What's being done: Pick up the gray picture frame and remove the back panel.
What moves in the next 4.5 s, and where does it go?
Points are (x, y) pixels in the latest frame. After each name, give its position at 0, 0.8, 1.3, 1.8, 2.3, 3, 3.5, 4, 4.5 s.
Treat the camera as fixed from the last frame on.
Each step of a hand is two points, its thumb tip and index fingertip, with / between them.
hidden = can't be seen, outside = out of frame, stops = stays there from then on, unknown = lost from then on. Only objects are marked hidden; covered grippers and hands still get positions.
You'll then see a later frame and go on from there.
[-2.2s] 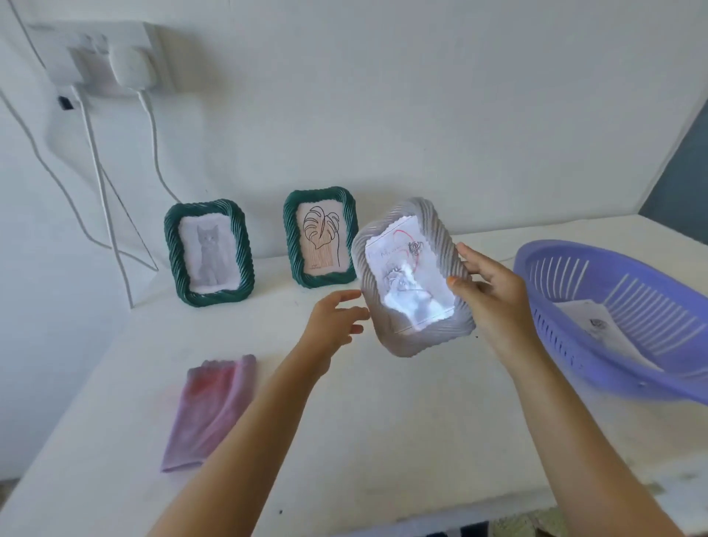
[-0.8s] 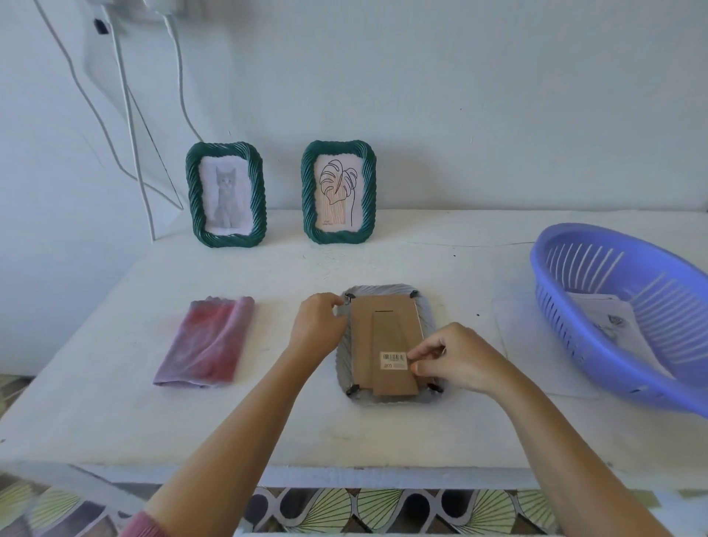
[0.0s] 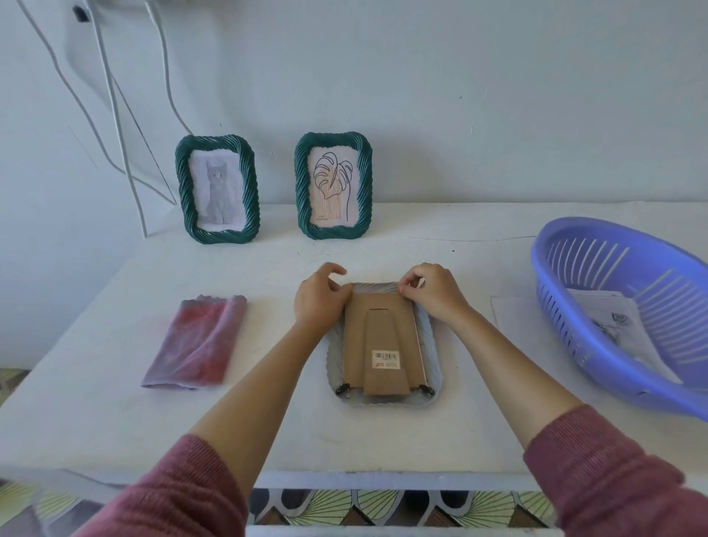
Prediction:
brown cardboard back panel: (383, 342) (380, 342) (380, 343) (384, 334) (384, 334) (392, 328) (291, 322) (288, 328) (288, 328)
old drawing paper with faint sketch: hidden hidden hidden hidden hidden (365, 371) (365, 371) (385, 337) (386, 335)
left hand: (350, 282)/(346, 274) (351, 402)/(347, 383) (353, 395)/(351, 394) (346, 323)/(347, 321) (349, 326)/(350, 338) (364, 313)/(355, 292) (253, 314)/(260, 291) (354, 322)/(339, 325) (360, 327)/(345, 314)
right hand: (401, 286)/(400, 286) (413, 406)/(419, 390) (416, 402)/(419, 400) (413, 335)/(415, 317) (414, 334)/(417, 314) (421, 324)/(417, 320) (410, 340)/(411, 314) stops

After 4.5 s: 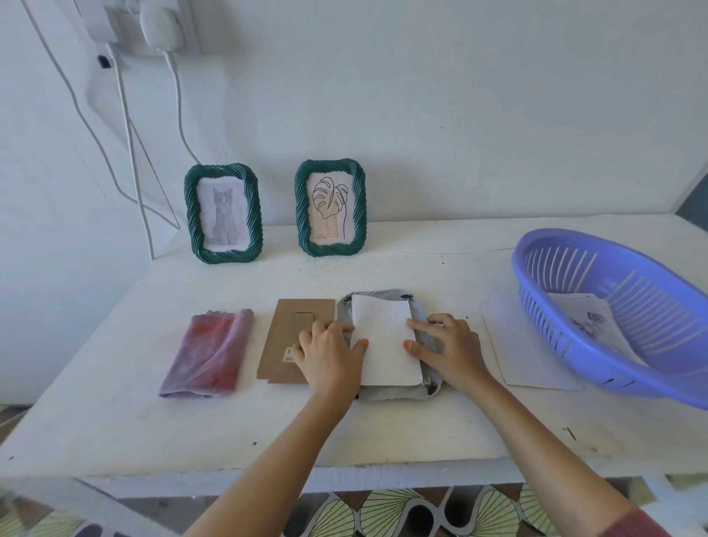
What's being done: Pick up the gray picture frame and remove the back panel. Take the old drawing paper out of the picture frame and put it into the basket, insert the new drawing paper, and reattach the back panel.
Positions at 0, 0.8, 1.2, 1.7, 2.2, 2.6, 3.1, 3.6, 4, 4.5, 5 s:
old drawing paper with faint sketch: (386, 340) (524, 332) (527, 352) stops
rose drawing paper: (592, 324) (592, 324) (592, 324) (583, 326) (616, 282) (435, 303) (387, 336) stops
purple plastic basket: (615, 316) (647, 309) (636, 315) (611, 316) stops
left hand: (361, 333)/(347, 323) (495, 326)/(492, 319) (517, 335)/(494, 321) (560, 299)/(543, 277) (566, 260)/(539, 254) (412, 303)/(427, 306) (351, 326)/(333, 309) (361, 339)/(347, 322) stops
right hand: (403, 342)/(406, 320) (559, 310)/(591, 310) (535, 320)/(563, 326) (602, 355)/(620, 336) (652, 263)/(648, 264) (447, 288)/(446, 272) (403, 334)/(411, 320) (402, 342)/(410, 320) (400, 347)/(408, 324) (403, 339)/(407, 320) (407, 329)/(406, 315)

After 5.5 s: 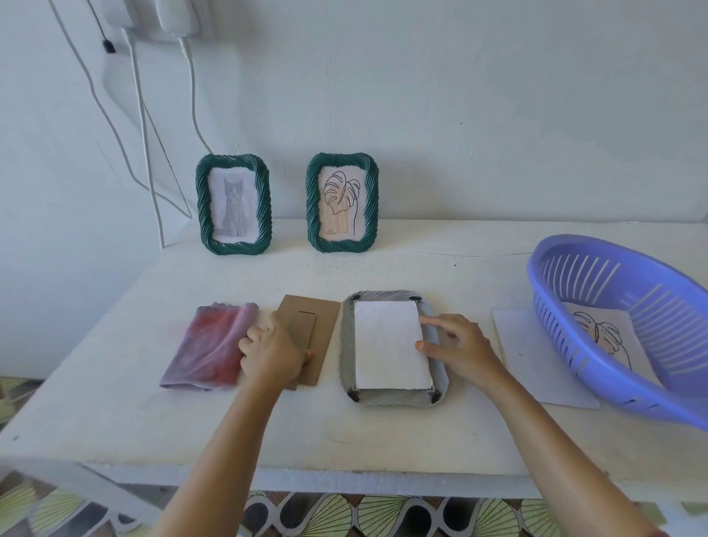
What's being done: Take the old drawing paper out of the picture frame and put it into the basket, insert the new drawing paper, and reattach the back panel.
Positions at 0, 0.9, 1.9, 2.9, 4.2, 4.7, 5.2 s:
brown cardboard back panel: (303, 338) (395, 334) (394, 342) stops
left hand: (310, 348)/(273, 315) (412, 338)/(373, 317) (406, 339)/(367, 326) (401, 348)/(364, 334) (380, 325)/(355, 315) (361, 360)/(362, 353) (361, 394)/(361, 377)
right hand: (415, 344)/(416, 318) (419, 335)/(422, 320) (418, 338)/(422, 324) (415, 340)/(416, 338) (416, 327)/(418, 313) (421, 368)/(421, 356) (425, 393)/(420, 372)

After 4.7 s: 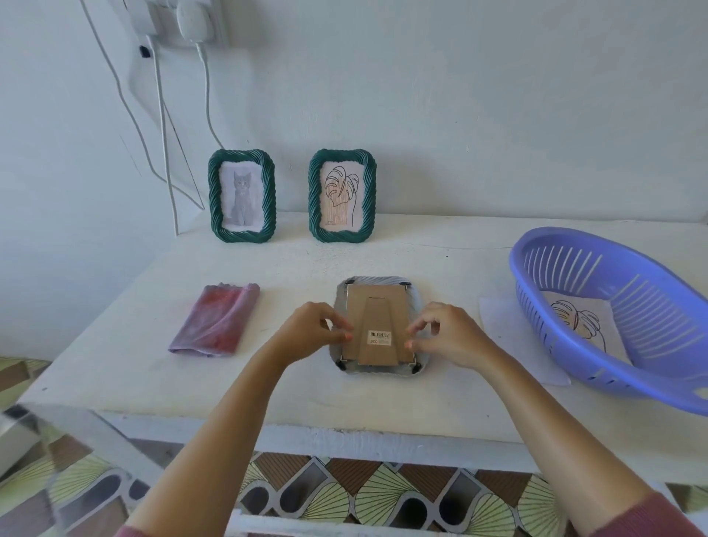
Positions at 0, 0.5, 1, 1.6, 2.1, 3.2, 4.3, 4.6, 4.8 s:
left hand: (349, 336)/(351, 330) (347, 365)/(349, 351) (350, 362)/(351, 350) (349, 363)/(349, 352) (350, 365)/(351, 353) (351, 358)/(348, 353) (348, 281)/(351, 277) (354, 279)/(356, 275) (355, 280)/(356, 280)
right hand: (404, 344)/(405, 334) (405, 366)/(403, 348) (406, 361)/(398, 356) (411, 360)/(407, 366) (423, 359)/(419, 371) (406, 356)/(410, 368) (404, 285)/(401, 276) (404, 287)/(401, 281) (405, 288)/(401, 286)

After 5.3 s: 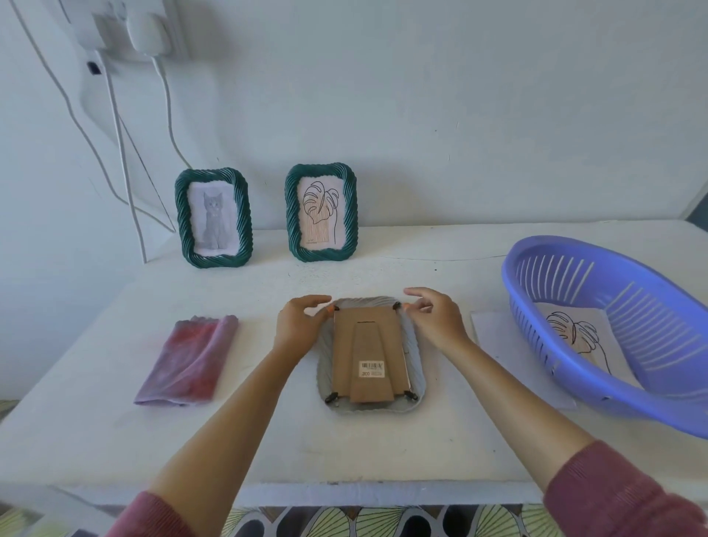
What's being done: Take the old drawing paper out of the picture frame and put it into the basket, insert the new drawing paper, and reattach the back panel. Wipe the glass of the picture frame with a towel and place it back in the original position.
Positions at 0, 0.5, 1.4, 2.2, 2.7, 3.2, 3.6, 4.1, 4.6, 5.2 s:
gray picture frame: (371, 354) (395, 338) (355, 360) (347, 362) (351, 360) (352, 355) (351, 363) (351, 362) (351, 364) (342, 364)
brown cardboard back panel: (370, 353) (394, 338) hidden hidden hidden hidden hidden hidden hidden hidden
rose drawing paper: hidden hidden (348, 355) (350, 356) (353, 354) (351, 343) (351, 369) (347, 372) (350, 371) (345, 335)
pink towel: (188, 360) (188, 360) (188, 360) (231, 337) (404, 284) (372, 385) (370, 340) (357, 342) (359, 330) (360, 351)
left hand: (332, 303)/(331, 298) (330, 324)/(332, 317) (316, 346)/(319, 328) (224, 317)/(240, 343) (314, 324)/(309, 308) (312, 334)/(318, 312) (314, 335)/(317, 313) (312, 342)/(318, 313) stops
right hand: (406, 303)/(403, 291) (431, 313)/(432, 293) (385, 339)/(392, 313) (364, 311)/(377, 291) (395, 282)/(392, 272) (362, 408)/(341, 373) (361, 352)/(348, 325) (348, 354)/(330, 327) (355, 335)/(336, 321) (354, 365)/(332, 348)

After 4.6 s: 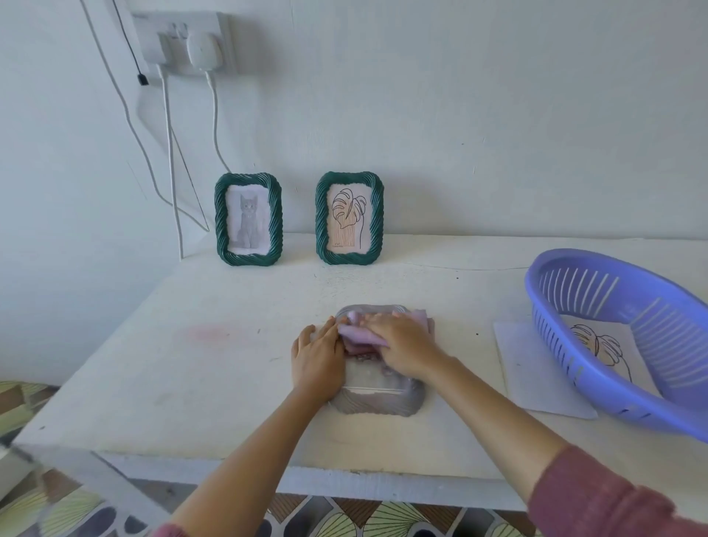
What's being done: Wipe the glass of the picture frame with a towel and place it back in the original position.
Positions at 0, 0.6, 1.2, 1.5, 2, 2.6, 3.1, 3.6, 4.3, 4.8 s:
gray picture frame: (377, 360) (371, 358) (287, 370) (287, 370) (335, 350) (311, 312) (373, 194) (454, 150) (470, 172) (468, 179)
rose drawing paper: (374, 369) (371, 334) (361, 353) (356, 364) (374, 352) (376, 330) (402, 242) (445, 185) (450, 212) (450, 215)
pink towel: (382, 331) (382, 352) (352, 310) (263, 318) (199, 346) stops
left hand: (340, 337)/(343, 314) (342, 339)/(343, 311) (370, 291)/(341, 261) (273, 311)/(262, 280) (283, 317)/(265, 305) (349, 331)/(336, 309) (369, 256)/(359, 228) (415, 202)/(402, 178) (425, 228)/(418, 206) (424, 235)/(411, 214)
right hand: (379, 335)/(360, 321) (377, 362)/(356, 346) (358, 293)/(331, 300) (360, 294)/(329, 312) (393, 352)/(416, 361) (396, 339)/(398, 331) (427, 254)/(415, 240) (463, 199)/(452, 189) (466, 228)/(461, 216) (466, 233)/(466, 225)

